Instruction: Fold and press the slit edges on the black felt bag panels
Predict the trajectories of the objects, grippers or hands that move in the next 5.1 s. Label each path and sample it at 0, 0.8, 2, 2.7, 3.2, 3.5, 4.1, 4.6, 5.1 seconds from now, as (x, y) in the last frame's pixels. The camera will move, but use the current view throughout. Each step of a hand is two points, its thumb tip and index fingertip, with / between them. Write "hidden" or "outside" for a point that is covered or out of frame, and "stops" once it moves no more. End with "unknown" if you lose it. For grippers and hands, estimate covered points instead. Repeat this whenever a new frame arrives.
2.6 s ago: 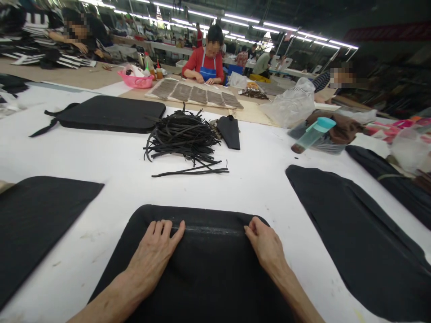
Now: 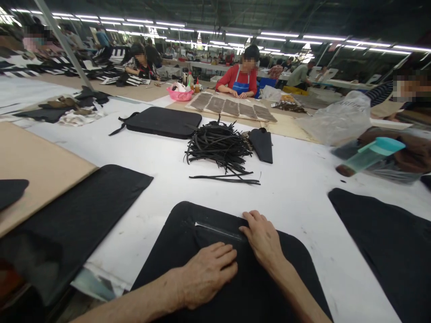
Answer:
black felt bag panel with slit: (228, 274) (229, 286) (228, 285) (224, 279) (226, 279) (225, 281) (229, 285) (229, 282) (222, 280)
left hand: (231, 283)/(241, 269) (240, 257)/(253, 252) (207, 232)/(211, 236) (209, 236)/(210, 241) (213, 248)/(220, 245) (212, 249)/(222, 245) (208, 247)/(223, 246) (207, 244)/(220, 244) (201, 244)/(207, 242)
right hand: (245, 225)/(242, 218) (271, 223)/(269, 228) (265, 256)/(256, 256) (236, 245)/(231, 243) (235, 249)/(227, 242) (239, 255)/(232, 247) (277, 270)/(267, 260) (298, 279)/(283, 265) (300, 284)/(280, 263)

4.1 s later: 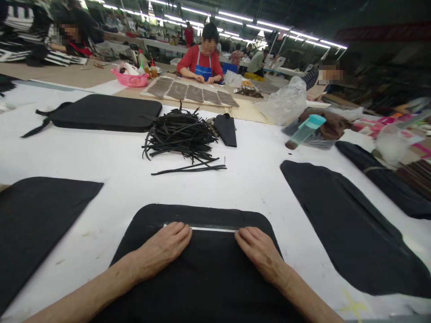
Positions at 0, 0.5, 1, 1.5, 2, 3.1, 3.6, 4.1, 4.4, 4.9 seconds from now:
black felt bag panel with slit: (201, 271) (201, 268) (194, 269) (192, 269) (194, 269) (195, 262) stops
left hand: (178, 242)/(193, 237) (176, 240)/(190, 236) (168, 243)/(175, 239) (147, 237)/(158, 237) (147, 237)/(161, 238) (167, 226)/(168, 229) (166, 221)/(170, 224) (167, 219)/(169, 223) (166, 217)/(168, 222) (166, 215)/(168, 220)
right hand: (242, 242)/(234, 236) (258, 243)/(247, 236) (260, 247)/(245, 234) (258, 247)/(249, 234) (256, 248)/(247, 237) (184, 221)/(183, 227) (190, 223)/(188, 225) (213, 219)/(212, 224) (214, 218)/(213, 224) (215, 215)/(214, 221)

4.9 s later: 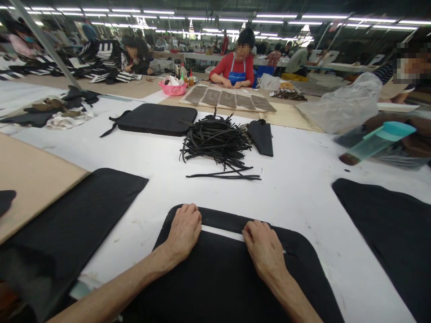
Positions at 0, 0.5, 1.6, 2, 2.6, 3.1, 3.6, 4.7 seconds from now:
black felt bag panel with slit: (226, 274) (227, 276) (228, 279) (226, 280) (227, 282) (230, 278) (227, 276) (236, 283)
left hand: (199, 219)/(200, 225) (207, 230)/(210, 233) (209, 238)/(224, 228) (189, 234)/(200, 222) (229, 248)/(242, 236) (229, 248)/(241, 237) (237, 248)/(251, 236) (203, 245)/(212, 231)
right hand: (248, 230)/(247, 236) (251, 228)/(247, 234) (252, 228)/(247, 232) (252, 229)/(248, 234) (262, 242)/(254, 232) (283, 243)/(282, 249) (285, 245)/(281, 245) (295, 246)/(301, 252)

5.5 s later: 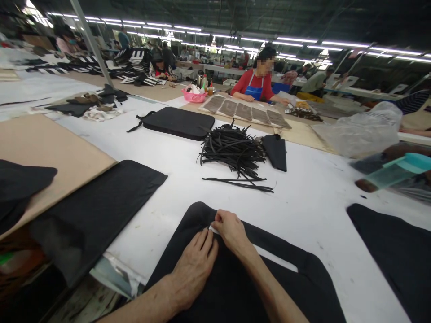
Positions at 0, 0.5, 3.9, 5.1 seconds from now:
black felt bag panel with slit: (239, 278) (261, 301) outside outside
black felt bag panel with slit: (100, 211) (100, 211) (186, 242) (284, 279)
left hand: (206, 260)/(217, 242) (208, 254)/(218, 244) (217, 247)/(218, 257) (251, 226)/(258, 227)
right hand: (216, 224)/(217, 226) (222, 214)/(227, 217) unknown

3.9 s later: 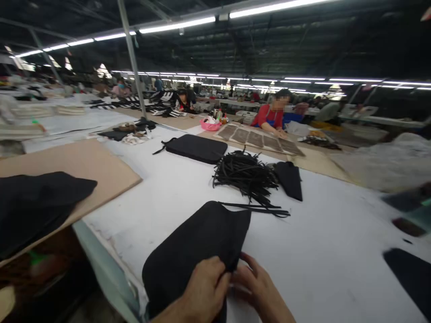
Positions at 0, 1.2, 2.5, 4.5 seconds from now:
black felt bag panel with slit: (195, 256) (282, 303) (260, 314) outside
left hand: (225, 273)/(225, 284) (258, 249)/(266, 253) (209, 221)/(204, 224) (193, 290)/(197, 284)

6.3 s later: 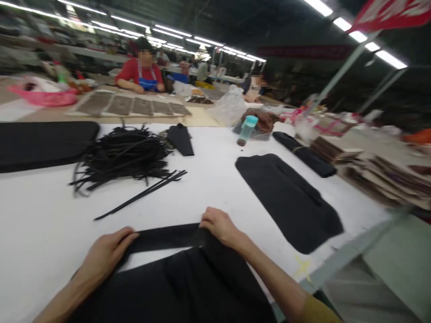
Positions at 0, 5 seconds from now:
black felt bag panel with slit: (172, 287) (144, 316)
left hand: (139, 238)/(137, 242) (95, 278)/(102, 260)
right hand: (199, 223)/(201, 227) (209, 224)/(204, 226)

